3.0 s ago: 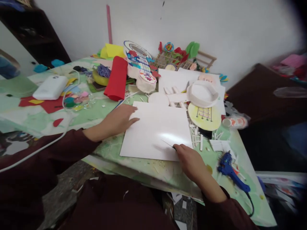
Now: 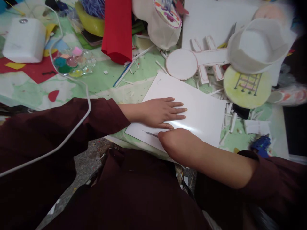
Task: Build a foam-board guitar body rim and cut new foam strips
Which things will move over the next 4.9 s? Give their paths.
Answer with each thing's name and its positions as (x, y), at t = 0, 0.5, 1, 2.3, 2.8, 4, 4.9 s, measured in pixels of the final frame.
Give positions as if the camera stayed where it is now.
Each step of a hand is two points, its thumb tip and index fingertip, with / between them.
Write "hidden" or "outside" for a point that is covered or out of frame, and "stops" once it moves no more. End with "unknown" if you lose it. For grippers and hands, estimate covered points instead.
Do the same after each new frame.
white foam board sheet: (181, 116) (181, 116) (181, 116) (181, 116) (181, 116) (184, 126) (213, 99)
green and black utility knife: (157, 135) (161, 138) (167, 141) (192, 153) (209, 162) (233, 156) (233, 151)
left hand: (172, 129)/(186, 120) (173, 130)/(185, 119) (173, 130)/(185, 120) (174, 129)/(185, 119) (174, 129)/(185, 119) (169, 121)/(181, 110) (175, 88)/(170, 73)
right hand: (171, 144)/(166, 145) (174, 146)/(169, 146) (179, 149)/(173, 147) (206, 160)/(201, 161) (225, 171)/(218, 170) (227, 136)/(232, 136) (244, 132)/(243, 135)

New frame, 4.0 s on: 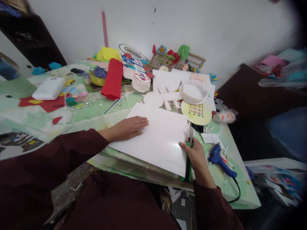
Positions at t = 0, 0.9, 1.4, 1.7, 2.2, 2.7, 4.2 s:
white foam board sheet: (153, 137) (164, 117) (159, 113) (159, 116) (159, 116) (148, 90) (125, 69)
green and black utility knife: (189, 157) (187, 152) (184, 153) (184, 152) (194, 136) (152, 112) (143, 91)
left hand: (141, 133)/(149, 126) (135, 110)/(137, 104) (134, 106)/(137, 96) (134, 106)/(133, 101) (131, 112)/(131, 108) (133, 106)/(132, 104) (134, 97)/(135, 92)
right hand: (181, 142)/(187, 142) (188, 137)/(192, 140) (182, 135)/(185, 137) (183, 135)/(186, 137) (189, 127)/(189, 132) (151, 116)/(153, 124) (157, 104)/(153, 104)

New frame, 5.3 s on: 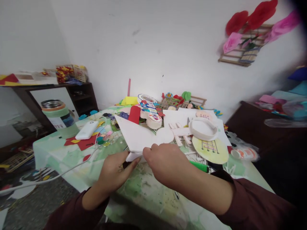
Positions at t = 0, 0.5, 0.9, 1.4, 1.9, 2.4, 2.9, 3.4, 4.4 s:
white foam board sheet: (137, 136) (138, 141) (139, 141) (135, 138) (131, 138) (141, 134) (160, 138) (165, 143) (169, 146)
green and black utility knife: (194, 165) (191, 169) (191, 165) (187, 161) (195, 162) (151, 148) (151, 147) (154, 149) hidden
left hand: (138, 158)/(133, 161) (136, 163)/(132, 168) (132, 158)/(133, 156) (132, 159)/(135, 154) (126, 158)/(128, 153) (129, 155)/(128, 154) (138, 140)/(139, 135) (144, 146)/(144, 141) (146, 152)/(144, 148)
right hand: (153, 159)/(151, 160) (153, 166)/(150, 166) (157, 162)/(152, 162) (153, 160)/(150, 161) (167, 156)/(165, 159) (151, 156)/(155, 153) (155, 152)/(155, 152) (159, 154)/(158, 154) (156, 156)/(153, 155)

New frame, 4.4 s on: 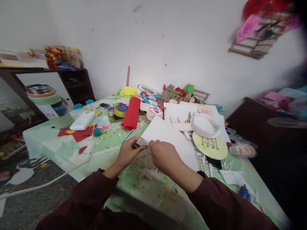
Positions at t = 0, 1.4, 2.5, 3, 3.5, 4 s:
white foam board sheet: (170, 141) (177, 154) (178, 158) (178, 162) (178, 157) (172, 150)
green and black utility knife: hidden (151, 163) (156, 168) (180, 173) (190, 173) (184, 168)
left hand: (146, 146)/(144, 142) (145, 177)/(149, 172) (150, 177)/(153, 172) (149, 177)/(152, 172) (155, 166)/(152, 153) (153, 168)/(151, 153)
right hand: (156, 151)/(154, 149) (159, 168)/(157, 169) (165, 174)/(162, 174) (186, 178)/(186, 182) (184, 180)/(190, 178) (183, 177)/(185, 173)

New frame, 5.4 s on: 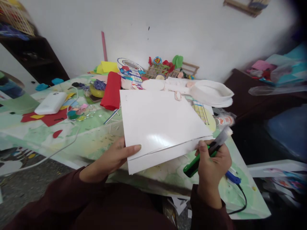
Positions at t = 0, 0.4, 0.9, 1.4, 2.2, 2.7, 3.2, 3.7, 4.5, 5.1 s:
white foam board sheet: (161, 125) (146, 112) (147, 126) (148, 129) (145, 132) stops
green and black utility knife: (206, 153) (182, 153) (178, 150) (182, 148) (181, 175) (184, 170) (205, 209) (179, 151) (192, 155) (191, 155)
white foam guitar with rim: (196, 91) (196, 91) (196, 91) (196, 91) (196, 91) (196, 91) (196, 91) (196, 91) (196, 91) (126, 111)
white foam strip: hidden hidden hidden hidden hidden hidden hidden (171, 129) (191, 126) (191, 127)
left hand: (140, 147)/(147, 135) (152, 147)/(153, 139) (163, 173)/(165, 174) (163, 151)/(167, 141) (167, 147)/(168, 138) (167, 147)/(167, 138) (167, 147)/(167, 138) (168, 154)/(168, 138) (167, 153)/(168, 138) (138, 129)/(138, 132)
right hand: (201, 142)/(204, 146) (178, 137)/(181, 139) (171, 136)/(173, 136) (179, 141)/(179, 142) (174, 149)/(173, 150) (174, 151)/(173, 153) (184, 170)/(183, 174) (173, 137)/(177, 136) (187, 132)/(187, 138) (186, 133)/(186, 139)

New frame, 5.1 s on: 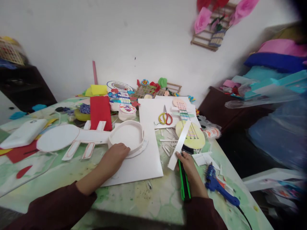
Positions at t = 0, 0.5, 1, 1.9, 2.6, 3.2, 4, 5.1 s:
green and black utility knife: (183, 178) (187, 171) (185, 171) (165, 173) stops
white foam guitar with rim: (108, 137) (150, 108) (178, 123) (176, 126) stops
white foam strip: (179, 145) (211, 149) (203, 139) (144, 142) (148, 150) (151, 157) (154, 158) (155, 157)
left hand: (124, 153)/(125, 157) (151, 132)/(152, 136) (168, 126)/(170, 129) (148, 143)/(146, 145) (150, 155)/(150, 152) (150, 160)/(149, 141) (157, 166)/(155, 153) (156, 164)/(157, 151)
right hand: (175, 152)/(177, 158) (200, 150)/(197, 156) (192, 148)/(190, 152) (157, 148)/(157, 153) (157, 152)/(159, 151) (157, 152)/(157, 151) (155, 155)/(156, 149) (156, 154)/(157, 149)

